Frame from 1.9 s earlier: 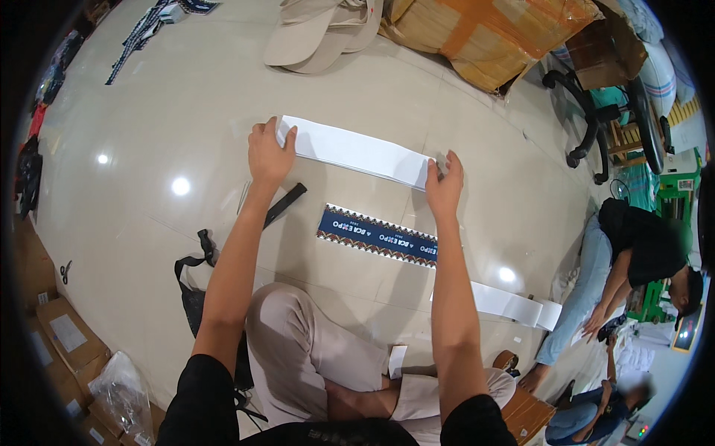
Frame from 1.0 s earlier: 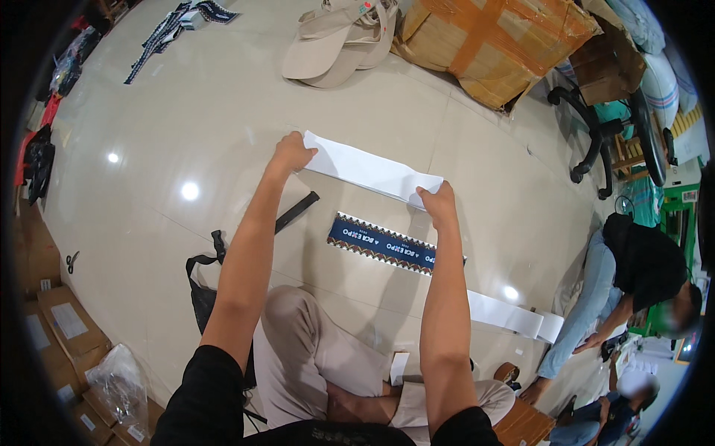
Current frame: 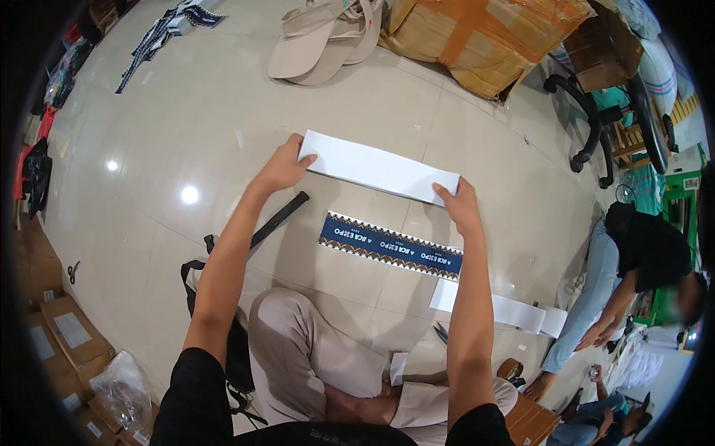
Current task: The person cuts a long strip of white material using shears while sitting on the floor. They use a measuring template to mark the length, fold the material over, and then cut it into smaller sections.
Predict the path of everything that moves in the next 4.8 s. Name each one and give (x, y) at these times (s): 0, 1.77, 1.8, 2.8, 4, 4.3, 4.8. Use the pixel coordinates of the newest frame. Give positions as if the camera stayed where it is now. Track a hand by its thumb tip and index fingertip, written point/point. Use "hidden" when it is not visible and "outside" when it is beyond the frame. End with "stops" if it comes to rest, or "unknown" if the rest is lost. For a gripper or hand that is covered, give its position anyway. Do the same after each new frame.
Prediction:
roll of white strip material: (508, 311) (508, 311) (508, 311) (508, 311) (508, 311) (498, 308) (481, 315)
left hand: (311, 155)/(305, 144) (412, 209)/(426, 167) (413, 208)/(427, 167) (292, 155)/(284, 151) (410, 288)/(418, 274) (415, 305)/(425, 283) (369, 298)/(373, 277)
right hand: (435, 183)/(441, 180) (495, 264)/(497, 257) (496, 264)/(498, 257) (428, 205)/(438, 200) (457, 348)/(461, 342) (455, 350)/(461, 340) (448, 346)/(451, 336)

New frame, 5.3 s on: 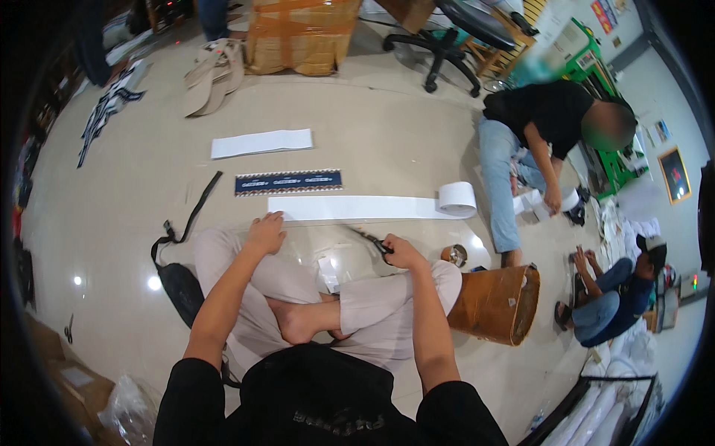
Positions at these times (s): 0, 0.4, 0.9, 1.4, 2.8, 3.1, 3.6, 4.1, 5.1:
roll of white strip material: (374, 207) (369, 209) (342, 212) (346, 217) (334, 224) (335, 222) (337, 215) (330, 219) (331, 214)
large black shears: (375, 242) (363, 255) stops
left hand: (284, 235)/(280, 220) (264, 235)/(257, 219) (231, 228)/(221, 221) (212, 222)/(198, 217) (180, 231)/(166, 240) (178, 231)/(163, 235) (173, 234)/(159, 242) (183, 230)/(170, 232) (255, 225)/(240, 228)
right hand: (386, 256)/(386, 246) (383, 258)/(377, 249) (438, 215)/(435, 185) (442, 231)/(442, 199) (458, 235)/(448, 209) (465, 217)/(456, 195) (472, 196)/(464, 176) (399, 212)/(391, 189) (377, 221)/(384, 209)

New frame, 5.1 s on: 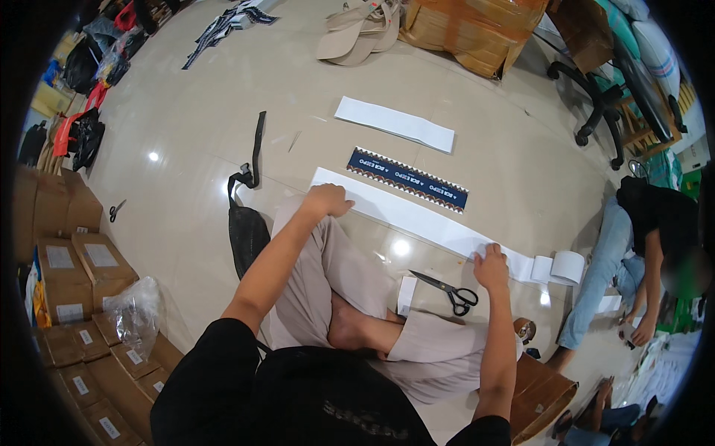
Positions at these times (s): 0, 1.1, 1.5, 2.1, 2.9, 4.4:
left hand: (354, 205)/(336, 199) (373, 212)/(358, 189) (370, 206)/(360, 178) (372, 206)/(361, 177) (371, 203)/(360, 176) (365, 203)/(358, 176)
right hand: (476, 258)/(488, 248) (441, 235)/(447, 221) (445, 228)/(456, 209) (448, 228)/(455, 210) (448, 228)/(454, 210) (450, 230)/(459, 216)

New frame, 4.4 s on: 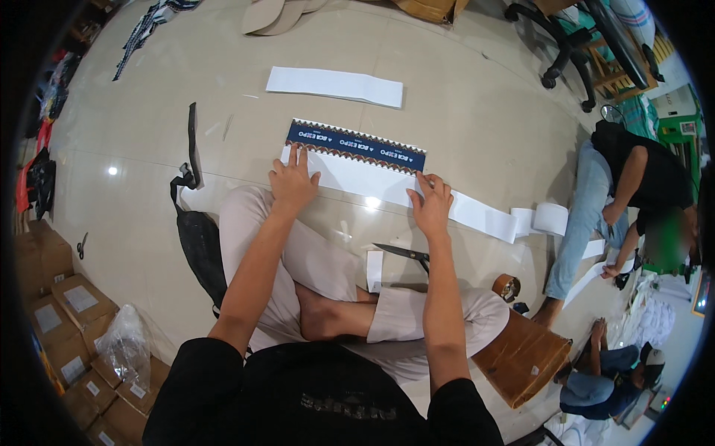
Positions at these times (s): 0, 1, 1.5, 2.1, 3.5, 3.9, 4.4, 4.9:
roll of white strip material: (397, 187) (396, 187) (396, 187) (396, 189) (431, 197) stops
large black shears: (412, 255) (412, 255) (412, 255) (412, 255) (417, 251) (433, 261) (436, 243) (422, 261)
left hand: (315, 178)/(302, 150) (313, 176)/(300, 150) (369, 179)/(368, 154) (375, 183)/(372, 157) (375, 177)/(373, 152) (371, 179)/(370, 154) stops
right hand: (412, 193)/(420, 175) (410, 192)/(418, 176) (409, 193)/(418, 176) (411, 193)/(419, 176) (433, 272)/(435, 260) (431, 276)/(436, 277) (434, 252)/(434, 264) (428, 266)/(420, 281)

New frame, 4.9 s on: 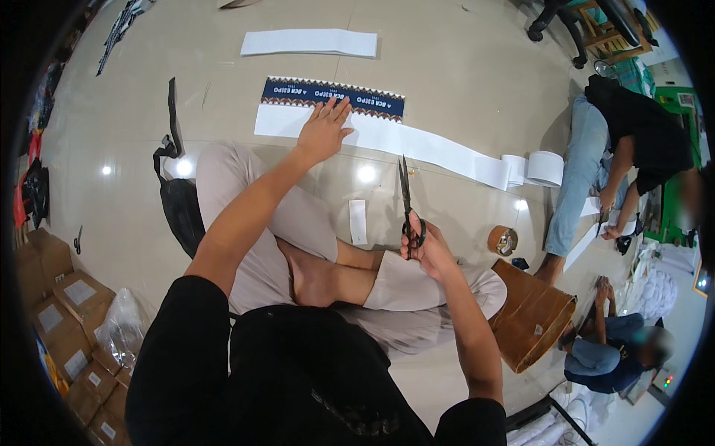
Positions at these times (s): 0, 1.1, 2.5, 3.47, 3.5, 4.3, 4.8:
roll of white strip material: (411, 142) hidden hidden (467, 164) stops
large black shears: (408, 207) (394, 184) (396, 177) (401, 174) (404, 175) (419, 202) (427, 214)
short white strip: hidden hidden hidden (352, 130) (356, 130) (321, 158) (318, 162)
right hand: (414, 211)/(408, 231) (389, 187)/(386, 208) (385, 181)/(393, 199) (392, 179)/(401, 199) (394, 184)/(405, 203) (426, 217)/(435, 209) (359, 194)/(371, 177)

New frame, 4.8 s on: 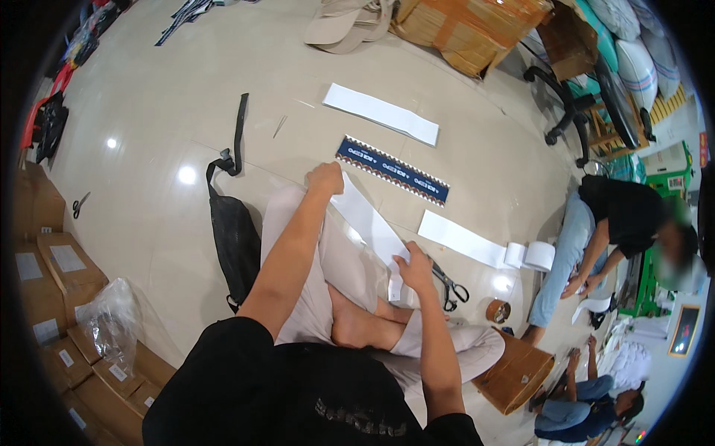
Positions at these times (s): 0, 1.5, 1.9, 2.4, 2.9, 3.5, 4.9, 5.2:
roll of white strip material: (480, 249) (480, 249) (480, 249) (480, 249) (459, 230) (438, 223) (447, 226) (451, 223)
short white strip: (370, 224) (385, 115) stops
left hand: (343, 192)/(332, 170) (335, 98)/(329, 91) (336, 96)/(327, 90) (392, 175)/(395, 163) (355, 224)/(358, 203) (355, 208)/(347, 195) (350, 200)/(340, 175) (347, 199)/(336, 178)
right hand: (396, 259)/(408, 246) (434, 138)/(442, 137) (440, 141)/(447, 139) (428, 248)/(442, 241) (382, 224)/(389, 213) (423, 242)/(434, 230) (414, 237)/(427, 225) (476, 240)/(493, 223)

